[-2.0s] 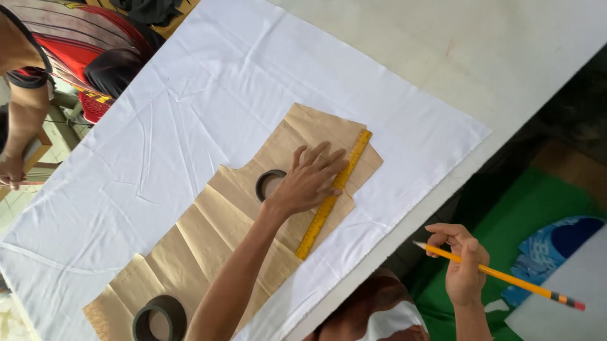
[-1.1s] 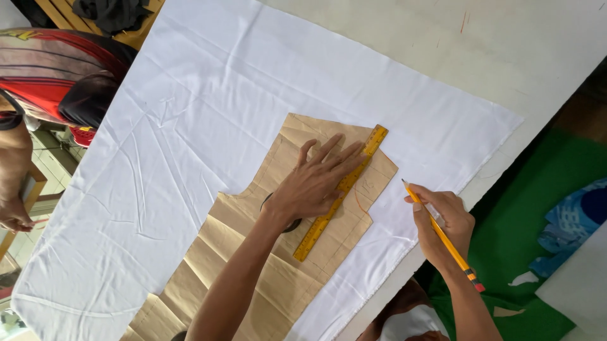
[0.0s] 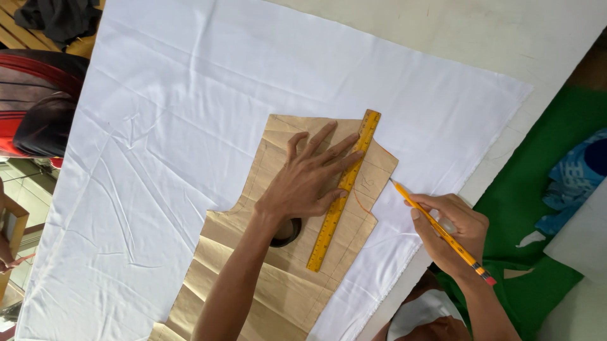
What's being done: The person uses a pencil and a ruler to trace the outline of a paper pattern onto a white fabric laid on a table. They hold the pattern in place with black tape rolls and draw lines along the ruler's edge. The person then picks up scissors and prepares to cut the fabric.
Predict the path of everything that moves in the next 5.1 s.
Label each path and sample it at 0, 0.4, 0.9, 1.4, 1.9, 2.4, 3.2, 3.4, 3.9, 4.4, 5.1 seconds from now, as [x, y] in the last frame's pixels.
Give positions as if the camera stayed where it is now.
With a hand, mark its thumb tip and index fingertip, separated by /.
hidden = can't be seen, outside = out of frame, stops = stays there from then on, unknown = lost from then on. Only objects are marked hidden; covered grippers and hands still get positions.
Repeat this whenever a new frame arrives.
yellow pencil with red eraser: [443, 232] [432, 217] [421, 192] [425, 197] [426, 199] [429, 181] [431, 177] [431, 173] [454, 202] [451, 210] [435, 198]
right hand: [413, 208]/[412, 197] [408, 197]/[405, 180] [401, 178]/[400, 165] [400, 177]/[398, 163] [397, 177]/[396, 162] [404, 164]/[401, 153] [409, 159]/[401, 148] [410, 154]/[403, 145] [422, 181]/[421, 177] [419, 192]/[415, 178] [400, 177]/[398, 165]

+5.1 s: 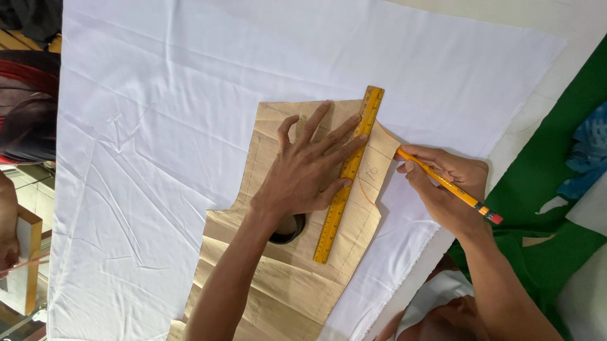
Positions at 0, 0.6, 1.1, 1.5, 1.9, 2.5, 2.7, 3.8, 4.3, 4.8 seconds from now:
yellow pencil with red eraser: [448, 185] [444, 193] [439, 199] [440, 204] [449, 199] [443, 203] [442, 202] [437, 212] stops
left hand: [347, 179]/[366, 137] [347, 180]/[365, 137] [345, 180]/[365, 138] [347, 181]/[365, 137] [348, 183]/[365, 136] [355, 184]/[359, 140] [356, 183]/[359, 140] [357, 183]/[358, 140] [360, 183]/[357, 138] [360, 183]/[353, 139]
right hand: [407, 163]/[404, 149] [405, 170]/[401, 156] [400, 173]/[396, 165] [398, 174]/[394, 171] [405, 173]/[400, 169] [399, 177]/[395, 170] [397, 178]/[393, 171] [394, 187]/[389, 178] [394, 189]/[389, 182] [391, 192]/[388, 185]

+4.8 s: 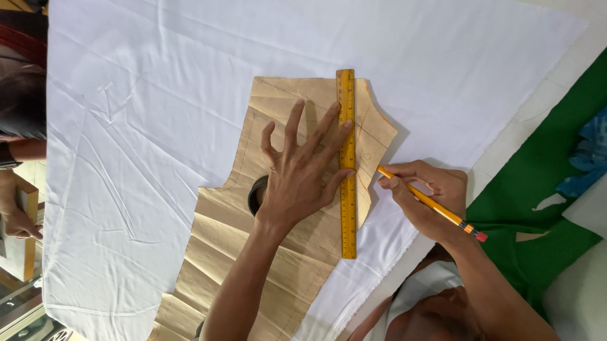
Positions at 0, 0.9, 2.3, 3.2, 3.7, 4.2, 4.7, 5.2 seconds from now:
yellow pencil with red eraser: [431, 203] [438, 199] [444, 193] [448, 193] [451, 190] [456, 193] stops
yellow ruler: [347, 164] [347, 167] [344, 171] [343, 171] [341, 174] stops
left hand: [355, 167]/[350, 121] [355, 168]/[343, 125] [355, 183]/[330, 132] [352, 179]/[323, 134] [351, 182]/[315, 141] [349, 181]/[313, 143] [352, 182]/[313, 145] [350, 183]/[309, 146]
right hand: [386, 178]/[384, 171] [389, 179]/[387, 173] [392, 181]/[390, 176] [399, 187]/[393, 179] [400, 186]/[395, 178] [407, 195]/[398, 187] [411, 191]/[400, 185] [415, 190]/[404, 187]

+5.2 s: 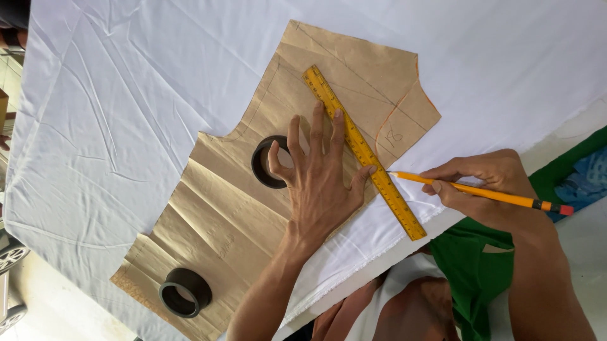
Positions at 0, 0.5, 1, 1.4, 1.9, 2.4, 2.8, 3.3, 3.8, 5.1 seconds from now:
yellow pencil with red eraser: [480, 191] [485, 193] [484, 200] [523, 230] [513, 260] [461, 285] [442, 284] [427, 281] [425, 274] [422, 270]
yellow ruler: [365, 152] [363, 151] [362, 152] [363, 155] [363, 167] [372, 181] [375, 192] stops
left hand: [374, 162]/[339, 112] [371, 161]/[337, 113] [372, 160]/[336, 114] [372, 166]/[338, 116] [361, 185]/[383, 130] [360, 197]/[415, 149] [365, 206]/[418, 158] [366, 207]/[424, 162] [371, 209]/[426, 164] [366, 205]/[423, 162]
right hand: [434, 183]/[424, 178] [438, 187]/[427, 181] [433, 194]/[426, 184] [486, 213]/[477, 199] [479, 224]/[471, 213] [435, 257]/[433, 240] [418, 257]/[415, 242] [408, 257]/[406, 238] [407, 253]/[408, 231] [406, 245]/[405, 227]

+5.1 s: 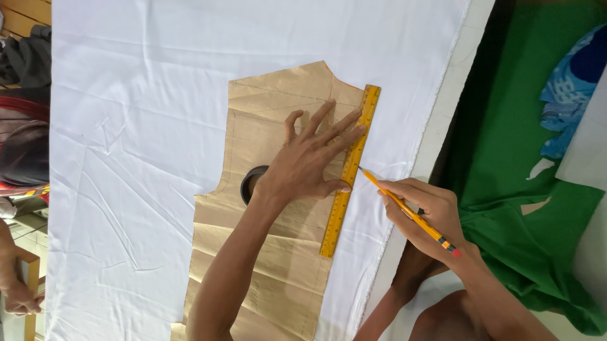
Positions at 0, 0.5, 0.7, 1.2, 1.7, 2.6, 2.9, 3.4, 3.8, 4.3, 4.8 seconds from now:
yellow pencil with red eraser: [411, 211] [424, 171] [419, 145] [463, 57] [413, 146] [407, 137] [436, 70] [413, 134] [413, 124] [406, 132] [394, 138]
right hand: [386, 197]/[377, 182] [386, 167]/[381, 164] [381, 155]/[378, 154] [413, 63]/[411, 69] [376, 157]/[378, 163] [372, 148]/[378, 157] [392, 87]/[399, 102] [376, 146]/[378, 153] [378, 135]/[380, 143] [374, 146]/[376, 153] [366, 151]/[368, 161]

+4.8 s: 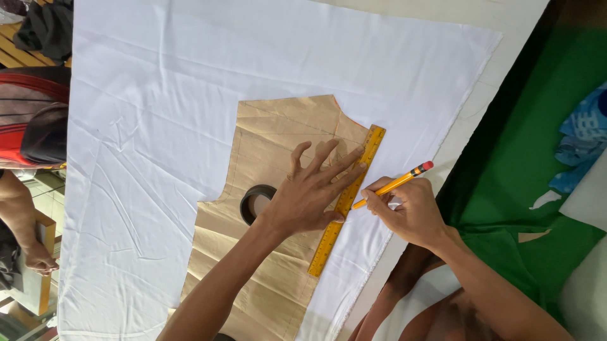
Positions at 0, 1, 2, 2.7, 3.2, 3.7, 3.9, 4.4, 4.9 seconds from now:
yellow pencil with red eraser: [392, 186] [571, 197] [360, 185] [435, 143] [403, 101] [386, 97] [383, 72] [407, 10] [395, 46]
yellow ruler: [346, 201] [354, 228] [350, 229] [371, 170] [302, 169] [303, 160] [303, 158] [297, 156] [294, 151]
left hand: [342, 221]/[364, 167] [370, 248]/[379, 199] outside [386, 183]/[387, 177] [301, 172]/[310, 211] [314, 156]/[265, 167] [314, 153]/[266, 162] [321, 153]/[254, 159] [316, 147]/[254, 154]
right hand: [363, 194]/[364, 203] [554, 181]/[529, 204] [379, 206]/[381, 192] [432, 158]/[430, 153] [406, 114]/[413, 111] [391, 107]/[396, 106] [389, 83]/[395, 94] [389, 37]/[390, 46] [382, 56]/[364, 55]

